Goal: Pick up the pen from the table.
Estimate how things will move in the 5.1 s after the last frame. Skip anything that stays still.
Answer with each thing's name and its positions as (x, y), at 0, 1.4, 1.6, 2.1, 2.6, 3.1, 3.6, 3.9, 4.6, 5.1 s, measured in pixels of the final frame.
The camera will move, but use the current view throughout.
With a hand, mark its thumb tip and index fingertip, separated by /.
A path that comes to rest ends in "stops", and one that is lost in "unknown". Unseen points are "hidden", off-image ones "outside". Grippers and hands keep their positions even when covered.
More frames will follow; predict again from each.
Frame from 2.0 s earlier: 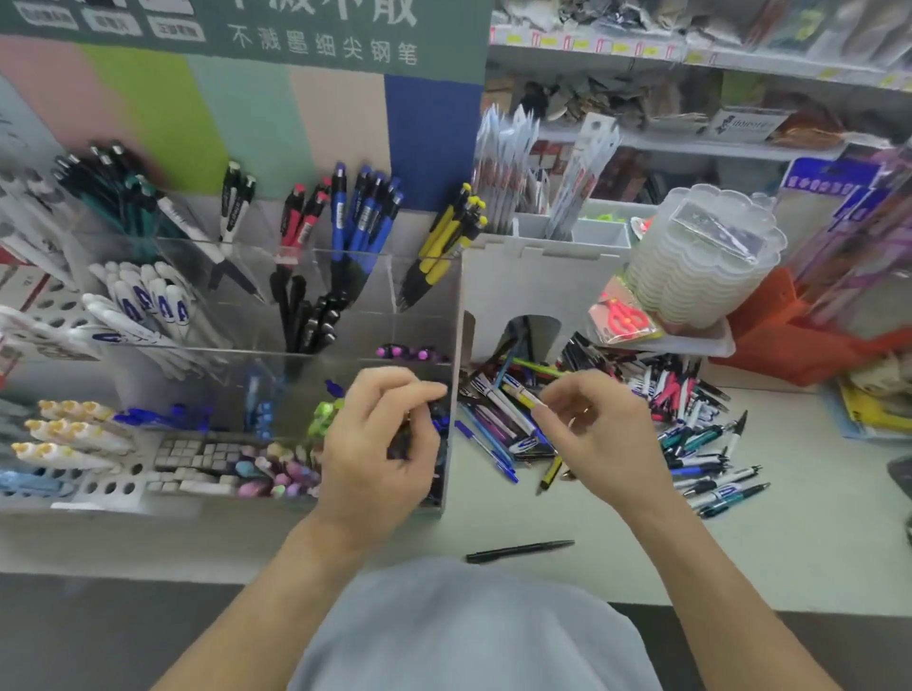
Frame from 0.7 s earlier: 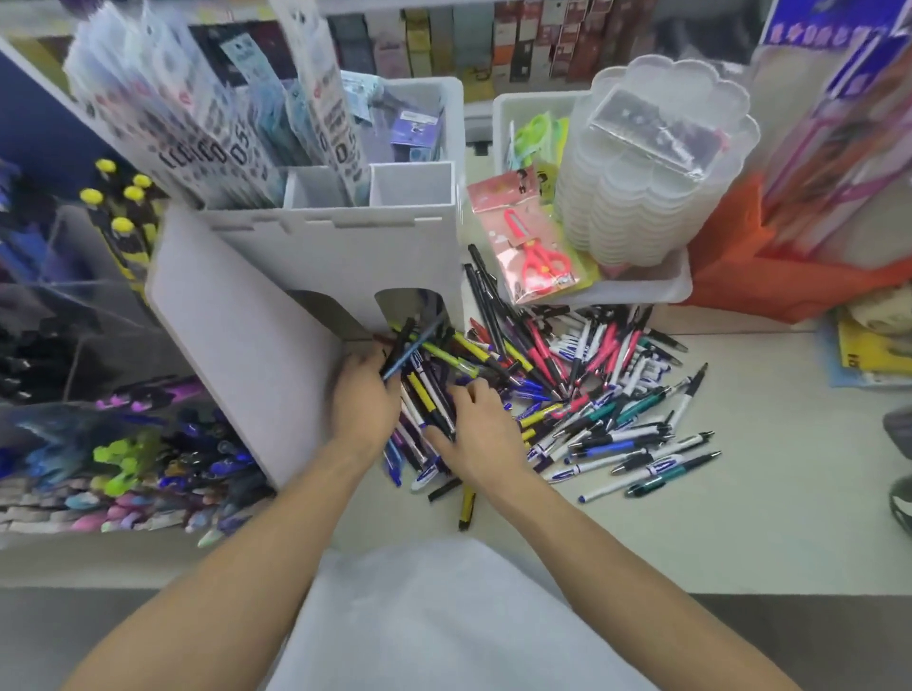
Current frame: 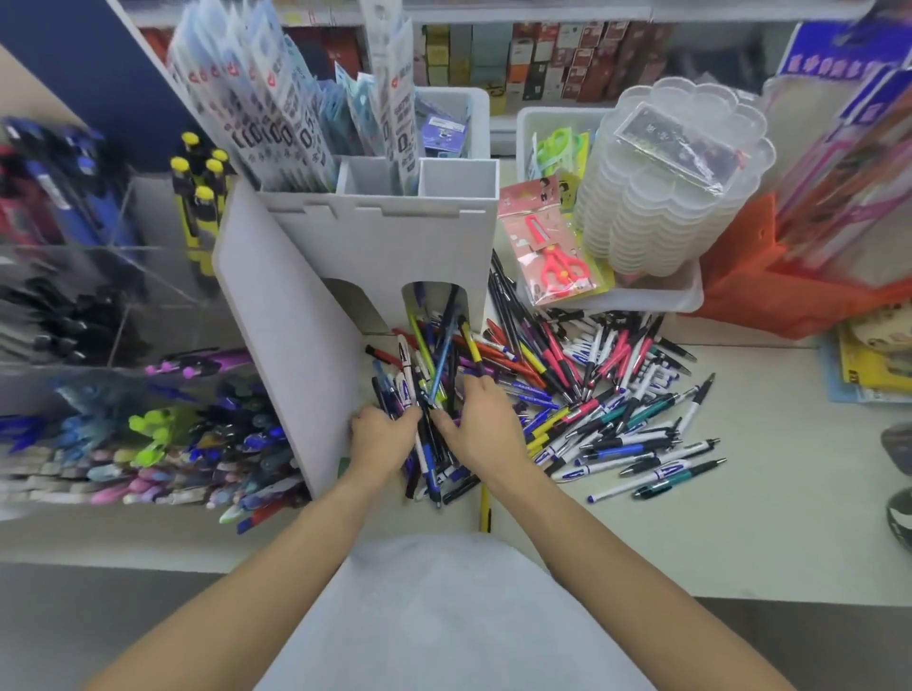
bunch of black pens: hidden (437, 459) (462, 463) (518, 544) (482, 477) (470, 499) (464, 514) (447, 499) (419, 534) (397, 535)
bunch of white pens with blue clips: hidden (446, 387) (470, 385) (538, 483) (507, 414) (495, 436) (472, 470) (452, 438) (396, 481) (375, 494)
yellow and black pen: hidden hidden (441, 390) (455, 413) (467, 434) (480, 455) (458, 454) (442, 453) (378, 479) (351, 484)
left hand: (422, 403)/(405, 423) (476, 407)/(469, 409) (505, 409)/(498, 407) (566, 545)/(561, 526) (538, 421)/(524, 425) (528, 473)/(525, 455) (509, 500)/(506, 490) (484, 468)/(490, 447) (417, 478)/(442, 470) (394, 487)/(420, 473)
right hand: (435, 408)/(462, 374) (442, 435)/(448, 438) (489, 396)/(527, 339) (545, 434)/(533, 432) (507, 486)/(522, 457) (498, 482)/(526, 392) (464, 425)/(485, 393) (471, 440)/(481, 405) (421, 486)/(419, 426) (386, 497)/(403, 467)

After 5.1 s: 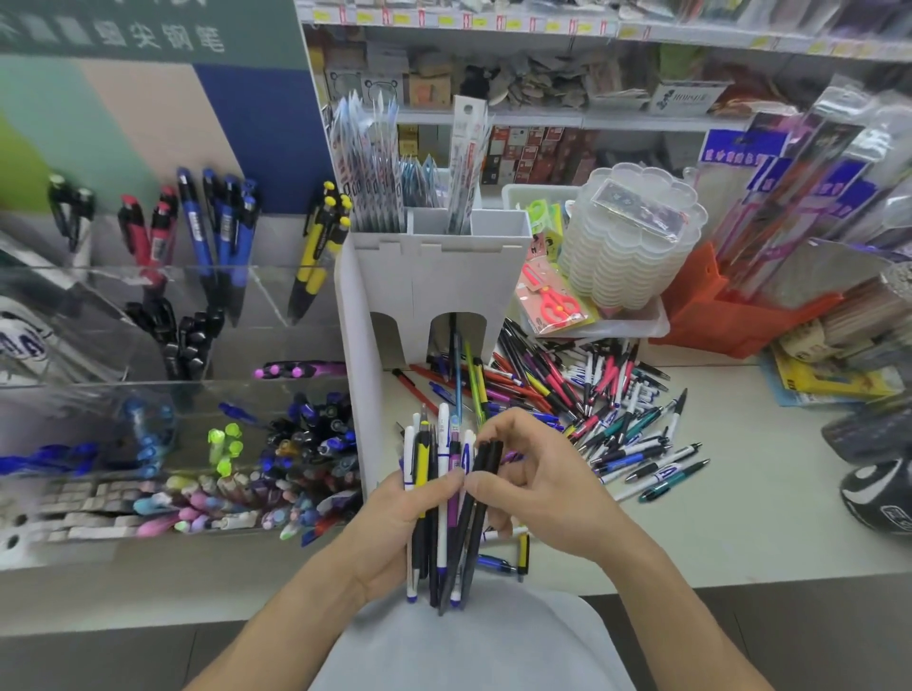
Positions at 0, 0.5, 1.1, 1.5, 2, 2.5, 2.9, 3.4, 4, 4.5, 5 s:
bunch of black pens: (473, 513) (540, 457) (497, 433) (577, 446) (566, 466) (515, 529) (523, 458) (543, 453) (551, 430) (520, 515) (490, 404)
bunch of white pens with blue clips: (443, 484) (451, 499) (463, 508) (461, 476) (458, 464) (447, 484) (465, 477) (449, 468) (436, 473) (456, 477) (474, 501)
purple and black pen: (455, 492) (460, 499) (452, 499) (447, 499) (440, 499) (429, 490) (459, 477) (441, 458) (429, 459) (443, 486) (467, 508)
light blue pen: hidden hidden hidden hidden (463, 535) (448, 555) (448, 555) (447, 554) (441, 509) (461, 549) (461, 573)
yellow and black pen: (420, 477) (425, 484) (446, 490) (433, 491) (433, 442) (423, 478) (448, 474) (429, 463) hidden hidden hidden
left hand: (464, 473)/(478, 465) (473, 504)/(483, 493) (482, 542)/(491, 506) (489, 484)/(497, 495) (477, 462)/(472, 470) (476, 495)/(485, 475) (513, 492)/(501, 476) (485, 468)/(486, 474) (471, 458)/(470, 471) (484, 491)/(479, 493) (494, 540)/(497, 511)
right hand: (466, 475)/(477, 448) (514, 418)/(504, 422) (456, 452)/(445, 421) (527, 420)/(521, 425) (542, 436)/(535, 447) (491, 468)/(469, 481) (528, 413)/(502, 426) (496, 457)/(498, 424) (524, 428)/(525, 430) (493, 523)/(485, 517) (477, 441)/(489, 436)

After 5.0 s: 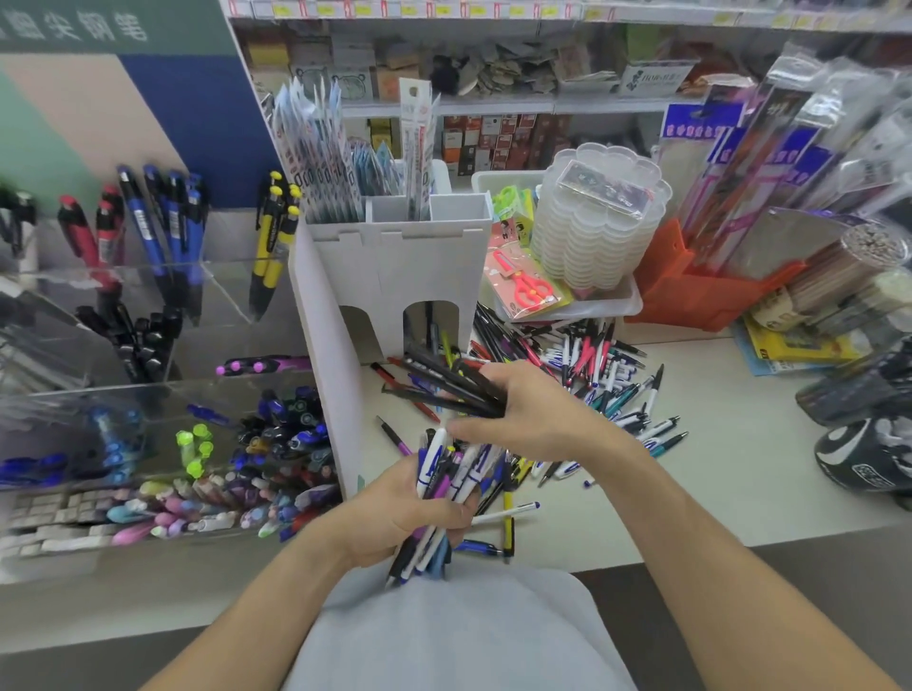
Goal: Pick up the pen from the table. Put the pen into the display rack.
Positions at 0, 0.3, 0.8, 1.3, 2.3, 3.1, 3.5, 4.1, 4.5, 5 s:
bunch of black pens: (459, 388) (450, 393) (475, 348) (557, 414) (411, 501) (189, 284) (159, 329) (118, 335) stops
bunch of white pens with blue clips: (449, 484) (453, 478) (456, 471) (423, 459) (347, 445) outside outside outside (79, 498) (215, 541)
purple and black pen: (442, 492) (448, 498) (448, 481) (413, 459) (335, 455) outside outside outside (38, 555) (174, 560)
light blue pen: (439, 556) (443, 554) (440, 544) hidden hidden outside outside outside (94, 513) (218, 467)
yellow and black pen: hidden hidden hidden hidden hidden hidden hidden outside (53, 542) (189, 556)
left hand: (470, 521)/(473, 493) (471, 526)/(473, 506) (478, 501)/(474, 489) (459, 456)/(447, 469) (406, 484)/(412, 452) outside/(15, 460) outside outside/(36, 435) (72, 497)/(159, 485) (215, 492)/(282, 484)
right hand: (448, 425)/(460, 419) (459, 426)/(438, 424) (462, 383)/(466, 389) (528, 412)/(514, 433) (343, 569)/(374, 570) (91, 310)/(116, 328) (57, 331)/(94, 292) (22, 309)/(33, 267) (101, 429)/(100, 392) (197, 495)/(232, 485)

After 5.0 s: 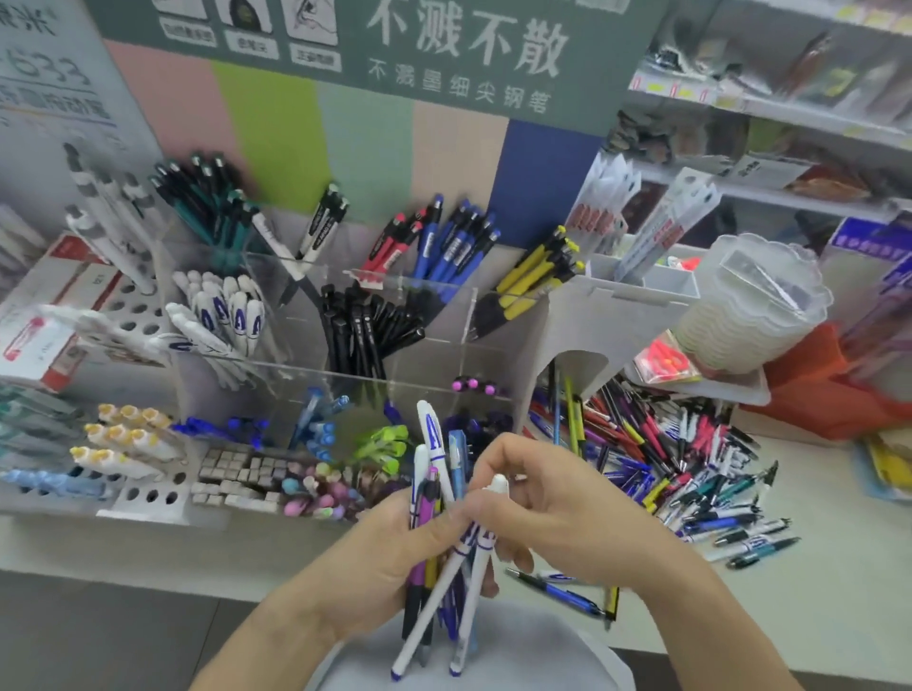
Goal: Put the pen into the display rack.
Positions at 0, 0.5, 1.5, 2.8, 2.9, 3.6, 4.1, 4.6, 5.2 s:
bunch of white pens with blue clips: (463, 549) (553, 507) (600, 556) (599, 484) (617, 458) (616, 535) (589, 554) (541, 459) (348, 360)
purple and black pen: (419, 556) (465, 556) (490, 568) (518, 612) (511, 637) (465, 582) (473, 539) (440, 507) (241, 412)
light blue pen: (459, 477) (490, 568) (520, 549) (521, 630) (555, 519) (485, 501) (486, 510) (464, 478) (263, 375)
yellow and black pen: (432, 556) (457, 560) (499, 568) hidden hidden (460, 518) (456, 535) (419, 527) (226, 456)
left hand: (477, 504)/(501, 506) (529, 567)/(513, 553) (552, 520)/(551, 524) (567, 521)/(554, 524) (562, 556)/(558, 542) (507, 491)/(506, 498) (527, 516)/(501, 522) (499, 524)/(473, 509) (289, 396)/(307, 399)
right hand: (460, 502)/(480, 500) (535, 463)/(521, 438) (598, 506)/(603, 518) (541, 469)/(545, 483) (578, 430)/(577, 449) (602, 477)/(580, 461) (561, 519)/(559, 555) (491, 459)/(511, 459) (361, 324)/(371, 315)

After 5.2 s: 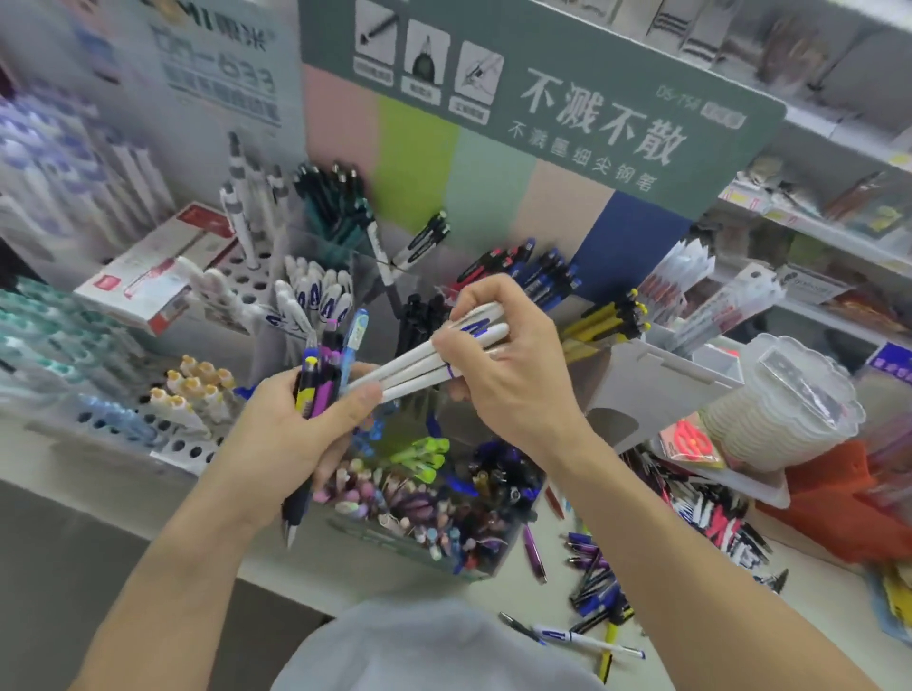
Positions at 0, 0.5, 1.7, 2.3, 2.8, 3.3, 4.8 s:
bunch of white pens with blue clips: (428, 359) (324, 298) (295, 292) (303, 303) stops
purple and black pen: (325, 385) (236, 331) (248, 326) (417, 526) (429, 568) (444, 550) (536, 402)
light blue pen: (351, 356) (219, 279) (242, 273) (449, 491) (451, 564) (486, 532) (460, 484)
dark blue pen: hidden hidden hidden (399, 483) (427, 559) (417, 581) (437, 490)
yellow and black pen: (304, 420) (216, 333) (227, 329) (377, 528) (397, 564) (406, 569) (414, 513)
left hand: (371, 379)/(379, 387) (267, 304)/(255, 309) (278, 301)/(263, 297) (439, 459)/(471, 476) (471, 516)/(488, 522) (480, 546)/(492, 547) (478, 467)/(496, 454)
right hand: (444, 331)/(458, 324) (335, 288)/(328, 270) (307, 308)/(322, 295) (438, 414)/(436, 389) (456, 503)/(452, 492) (458, 485)/(444, 480) (527, 384)/(533, 377)

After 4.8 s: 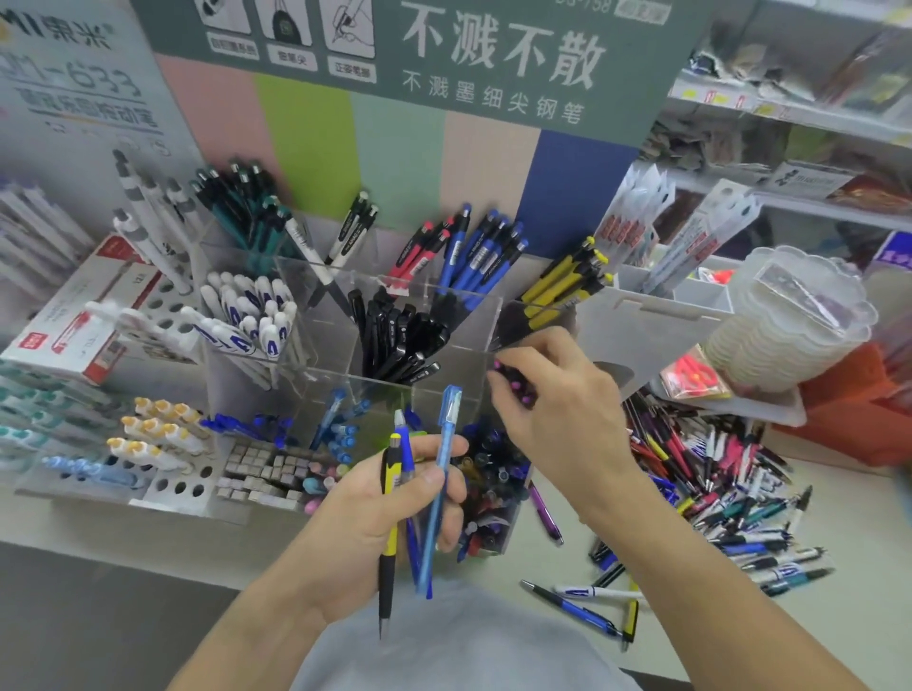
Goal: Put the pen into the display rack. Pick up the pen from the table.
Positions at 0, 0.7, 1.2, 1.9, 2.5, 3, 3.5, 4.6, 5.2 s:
purple and black pen: (513, 380) (490, 366) stops
light blue pen: (439, 484) (423, 509) (340, 424) (333, 419) (333, 419) (333, 419) (333, 419) (333, 419) hidden
dark blue pen: (410, 499) (380, 542) (254, 507) (258, 484) (275, 402) (244, 434) hidden hidden hidden
yellow and black pen: (389, 527) (361, 547) (273, 526) (271, 510) (238, 466) (330, 396) (636, 249) (491, 267) hidden
yellow and black pen: (631, 613) (631, 613) (631, 613) (631, 613) (631, 613) (631, 613) (631, 613) (631, 613) (725, 578)
left hand: (452, 467)/(470, 448) (418, 504)/(449, 511) (269, 474)/(293, 450) (213, 434)/(264, 440) (200, 443)/(221, 428) (292, 432)/(292, 391) (266, 408)/(268, 394) (591, 616)/(598, 553) (593, 607)/(578, 584)
right hand: (498, 365)/(503, 356) (443, 442)/(447, 437) (353, 413)/(354, 397) (286, 471)/(304, 448) (287, 399)/(284, 383) (286, 391)/(283, 388) (672, 241)/(714, 250) (643, 619)/(670, 590) (709, 599)/(722, 594)

